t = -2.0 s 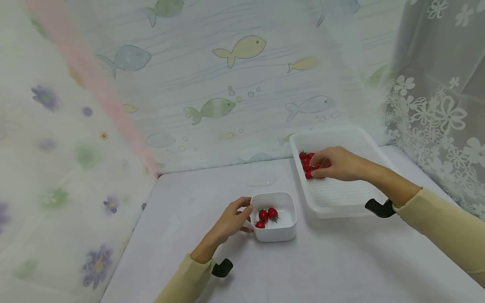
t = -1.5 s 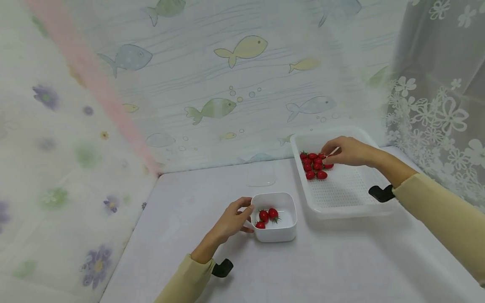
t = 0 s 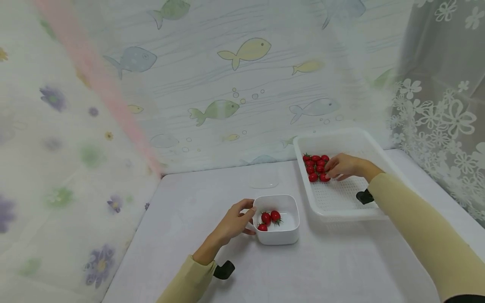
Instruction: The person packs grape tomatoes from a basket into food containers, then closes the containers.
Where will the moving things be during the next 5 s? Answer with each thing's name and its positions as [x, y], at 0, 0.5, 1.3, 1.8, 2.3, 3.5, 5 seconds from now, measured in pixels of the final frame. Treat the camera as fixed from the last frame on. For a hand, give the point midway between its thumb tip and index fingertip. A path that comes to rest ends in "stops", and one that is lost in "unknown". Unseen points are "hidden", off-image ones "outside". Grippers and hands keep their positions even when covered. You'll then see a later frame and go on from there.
red grape tomato: [324, 178] [325, 178] [327, 177] [332, 167] [331, 165] [309, 181] [273, 216]
right hand: [323, 174] [322, 177] [323, 175] [327, 162] [326, 160] [305, 179] [269, 214]

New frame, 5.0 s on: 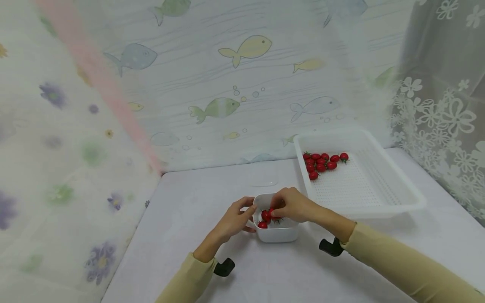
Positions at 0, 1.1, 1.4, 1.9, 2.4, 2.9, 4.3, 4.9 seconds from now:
red grape tomato: [274, 214] [274, 224] stops
right hand: [269, 212] [269, 218] [277, 205] [302, 176] [316, 160] [320, 159] [307, 173] [310, 165]

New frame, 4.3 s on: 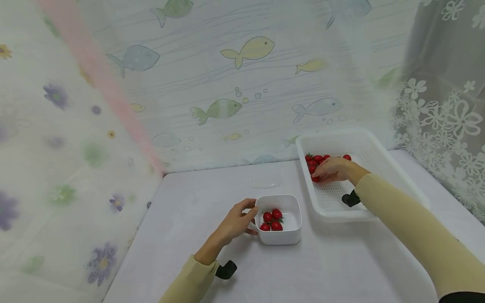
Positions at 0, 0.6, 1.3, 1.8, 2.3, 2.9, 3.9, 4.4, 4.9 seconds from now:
red grape tomato: [316, 178] [316, 171] [315, 168] [304, 181] [291, 195] [268, 212] [264, 219] stops
right hand: [310, 175] [312, 166] [311, 166] [300, 181] [287, 194] [265, 212] [262, 217] [277, 209] [300, 191]

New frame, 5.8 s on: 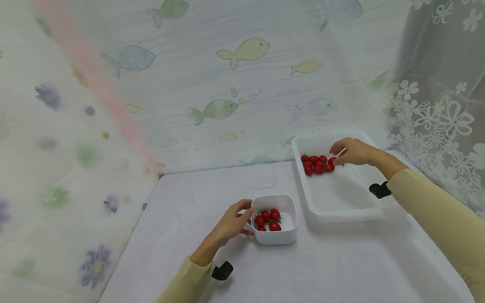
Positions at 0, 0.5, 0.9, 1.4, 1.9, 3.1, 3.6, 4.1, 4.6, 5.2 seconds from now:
red grape tomato: [330, 167] [330, 167] [330, 167] [329, 171] [325, 176] [319, 173] [313, 172] [296, 186] [281, 199] [270, 211]
right hand: [329, 159] [332, 161] [329, 166] [326, 172] [322, 179] [315, 173] [310, 176] [293, 189] [278, 201] [266, 212]

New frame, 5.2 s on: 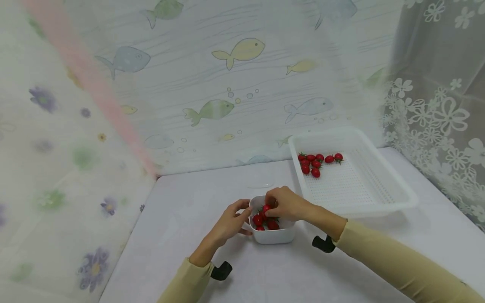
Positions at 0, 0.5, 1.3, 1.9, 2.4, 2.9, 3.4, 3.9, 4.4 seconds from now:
red grape tomato: [268, 210] [267, 213] [275, 222] stops
right hand: [264, 211] [263, 212] [273, 203] [298, 181] [318, 164] [325, 160] [325, 161] [316, 170] [311, 177]

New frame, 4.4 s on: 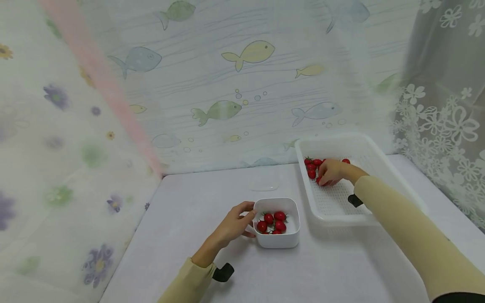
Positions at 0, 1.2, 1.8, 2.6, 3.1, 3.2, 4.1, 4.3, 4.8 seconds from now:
red grape tomato: [321, 180] [314, 172] [304, 178] [285, 199] [271, 217] [272, 219] [283, 227] stops
right hand: [317, 182] [312, 173] [301, 181] [282, 202] [268, 220] [267, 221] [270, 219] [275, 216] [295, 198]

